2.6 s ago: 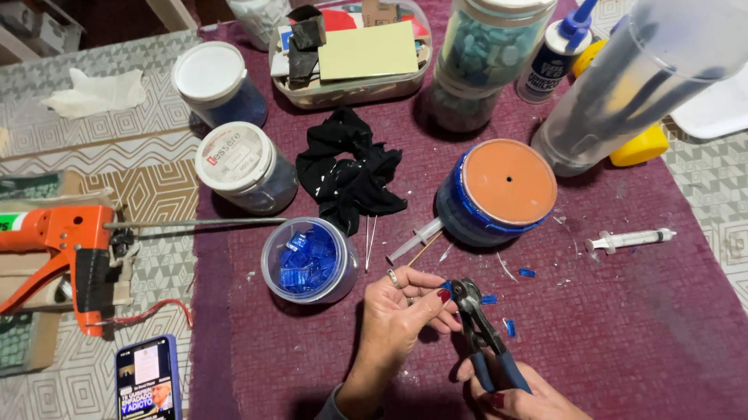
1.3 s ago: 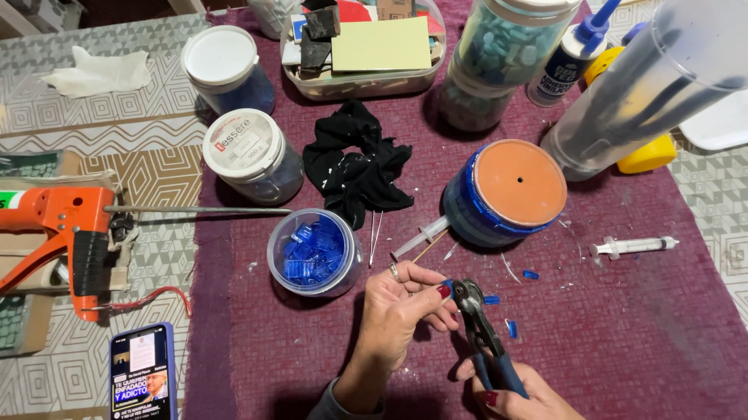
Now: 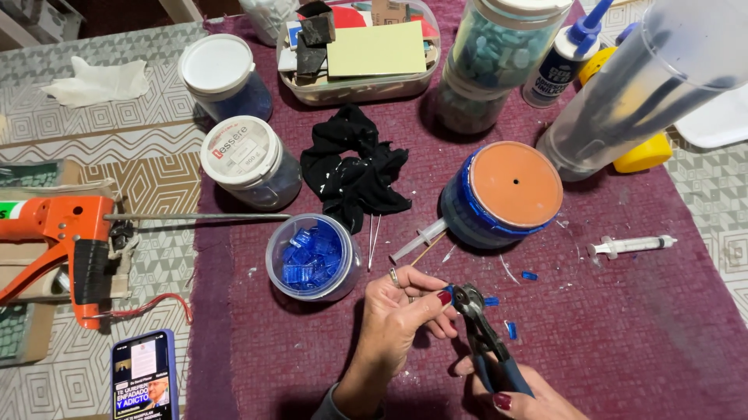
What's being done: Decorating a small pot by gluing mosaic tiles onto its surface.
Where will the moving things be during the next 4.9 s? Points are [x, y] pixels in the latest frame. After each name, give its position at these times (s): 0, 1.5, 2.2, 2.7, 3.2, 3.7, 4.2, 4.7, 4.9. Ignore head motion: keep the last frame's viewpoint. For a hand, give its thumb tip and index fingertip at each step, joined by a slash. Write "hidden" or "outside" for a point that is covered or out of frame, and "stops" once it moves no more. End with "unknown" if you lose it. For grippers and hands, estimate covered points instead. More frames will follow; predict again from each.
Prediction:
right hand: [499, 395]/[464, 373] [499, 411]/[457, 345] [488, 407]/[450, 370] [485, 409]/[446, 368] [477, 394]/[448, 380] [489, 409]/[443, 363] [480, 403]/[445, 370] [500, 403]/[443, 370] [492, 406]/[442, 368]

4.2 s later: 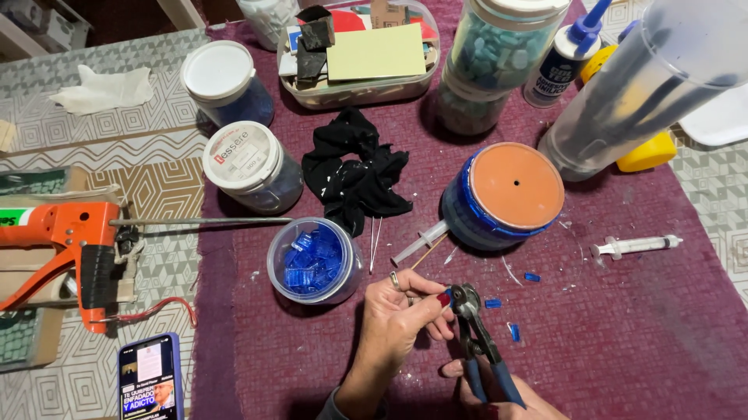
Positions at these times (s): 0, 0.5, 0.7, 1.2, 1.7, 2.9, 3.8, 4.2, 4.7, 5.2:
blue-handled tile nippers: [476, 334] [483, 332] [482, 334] [476, 333] [476, 333] [482, 329] [480, 336] [477, 333] [539, 332] [622, 313]
left hand: [438, 304]/[442, 296] [446, 305]/[447, 298] [448, 304]/[447, 296] [444, 302]/[444, 297] [443, 302]/[444, 293] [439, 305]/[440, 282] [430, 303]/[435, 286] [428, 304]/[433, 287] [432, 298]/[433, 285] [455, 297]/[455, 286]
right hand: [483, 403]/[447, 371] [502, 403]/[445, 370] [495, 407]/[444, 369] [485, 413]/[443, 363] [482, 414]/[443, 363] [499, 387]/[448, 366] [489, 406]/[455, 362] [489, 403]/[459, 371] [554, 389]/[557, 317] [609, 366]/[622, 291]

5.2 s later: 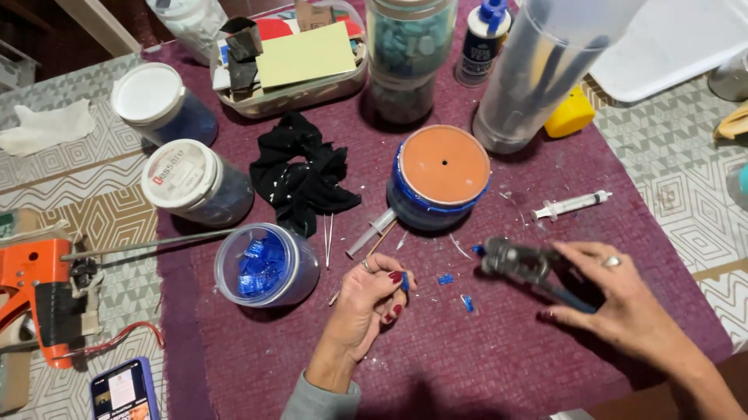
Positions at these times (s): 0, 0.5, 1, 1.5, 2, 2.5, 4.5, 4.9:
blue-handled tile nippers: [538, 271] [566, 252] [589, 248] stops
terracotta pot with blue mosaic: [438, 178] [438, 178] [438, 178] [438, 178] [438, 178] [446, 171] [411, 229] [415, 228]
small blue glass tile: [404, 281] [419, 283] [433, 285] [433, 285] [433, 285] [433, 285] hidden hidden
left hand: [395, 280]/[395, 270] [434, 287]/[435, 283] [385, 279]/[395, 257] [410, 294]/[395, 248] [418, 260]/[412, 212] [372, 200]/[426, 181] [361, 280]/[400, 209] [362, 278]/[402, 207]
right hand: [548, 322]/[553, 250] [560, 303]/[582, 232] [470, 317]/[464, 301] [505, 263]/[496, 249] [490, 163]/[467, 154] [507, 134]/[482, 137] [561, 215]/[606, 180] [546, 189]/[562, 141]

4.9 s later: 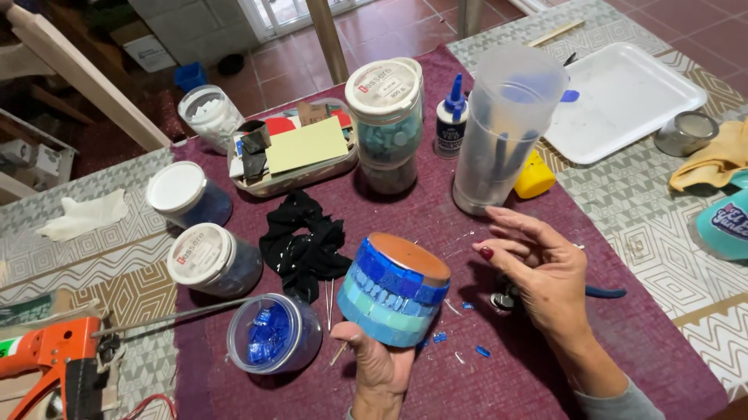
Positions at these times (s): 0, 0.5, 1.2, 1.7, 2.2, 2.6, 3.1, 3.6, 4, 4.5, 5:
terracotta pot with blue mosaic: [395, 291] [395, 295] [397, 295] [411, 298] [425, 311] [419, 291] [421, 290] [426, 264] [430, 237] [427, 239] [415, 252]
small blue glass tile: hidden hidden hidden hidden hidden hidden hidden [477, 243] [458, 224] [460, 234] [448, 255]
left hand: [341, 344]/[378, 274] [354, 348]/[390, 277] [360, 347]/[396, 277] [343, 336]/[398, 274] [336, 328]/[396, 278] [367, 341]/[412, 272] [376, 338]/[415, 271] [358, 291]/[411, 239] [374, 259]/[419, 221] [349, 271]/[396, 236] [307, 280]/[341, 272]
right hand: [488, 255]/[496, 214] [444, 303]/[430, 284] [440, 299]/[428, 284] [463, 300]/[464, 244] [428, 363]/[430, 337] [448, 316]/[445, 299] [457, 313]/[454, 295] [484, 252]/[480, 235] [469, 230]/[466, 222] [471, 237]/[463, 226] [452, 255]/[444, 239]

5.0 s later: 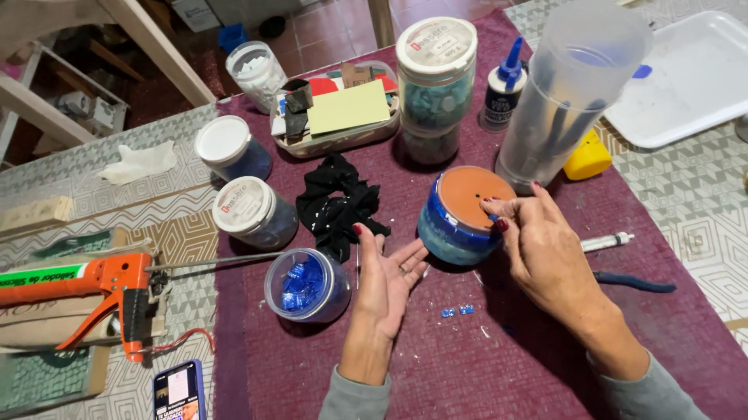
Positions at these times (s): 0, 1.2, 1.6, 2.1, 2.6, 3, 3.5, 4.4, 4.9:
blue-handled tile nippers: [608, 282] [608, 282] [608, 282] [608, 282] [608, 282] [608, 282] [575, 284] [513, 347] [509, 350]
small blue glass tile: [500, 224] hidden [367, 299] [344, 306] [375, 297] [480, 283] [463, 290] [471, 294] [471, 295]
left hand: [352, 234]/[381, 234] [398, 301]/[390, 271] [369, 305]/[335, 281] [358, 320]/[339, 296] [387, 313]/[371, 285] [477, 302]/[478, 278] [463, 305]/[462, 280] [471, 308]/[472, 286] [468, 307]/[471, 287]
right hand: [505, 225]/[498, 207] [417, 300]/[417, 285] [392, 282]/[373, 259] [352, 227]/[338, 219] [506, 314]/[499, 294] [612, 359]/[632, 258] [613, 354]/[630, 269] [512, 368]/[496, 398] [525, 373]/[491, 394]

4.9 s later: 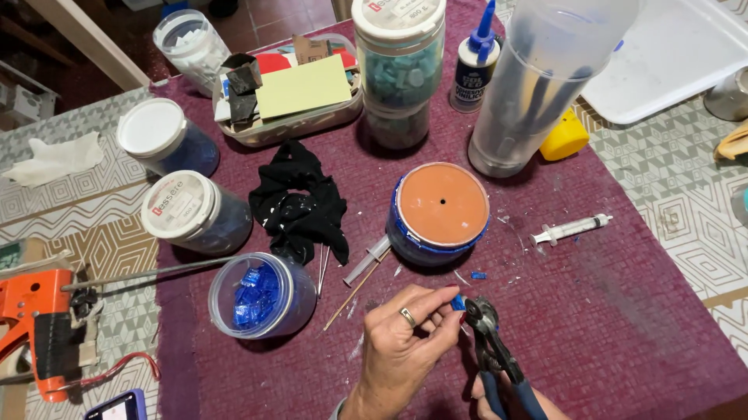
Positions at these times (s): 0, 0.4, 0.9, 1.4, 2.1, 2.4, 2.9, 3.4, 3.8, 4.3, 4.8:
blue-handled tile nippers: [494, 346] [495, 346] [496, 347] [496, 346] [498, 345] [509, 334] [497, 339] [485, 343] stops
small blue glass tile: [458, 302] [456, 300] [455, 300] [458, 302] [458, 301] [446, 297] [444, 305] stops
left hand: [456, 317]/[458, 294] [455, 315]/[457, 293] [451, 313]/[455, 291] [455, 315]/[459, 295] [457, 313]/[459, 293] [447, 314]/[446, 291] [441, 317]/[442, 299] [440, 317]/[440, 302] stops
right hand: [511, 370]/[478, 394] [494, 400]/[485, 397] [499, 383]/[488, 395] [509, 364]/[482, 395] [507, 398]/[494, 397] [537, 383]/[496, 385] [520, 368]/[483, 388] [500, 381]/[472, 387] [503, 390]/[470, 392] [502, 391]/[471, 395] [494, 388]/[482, 399]

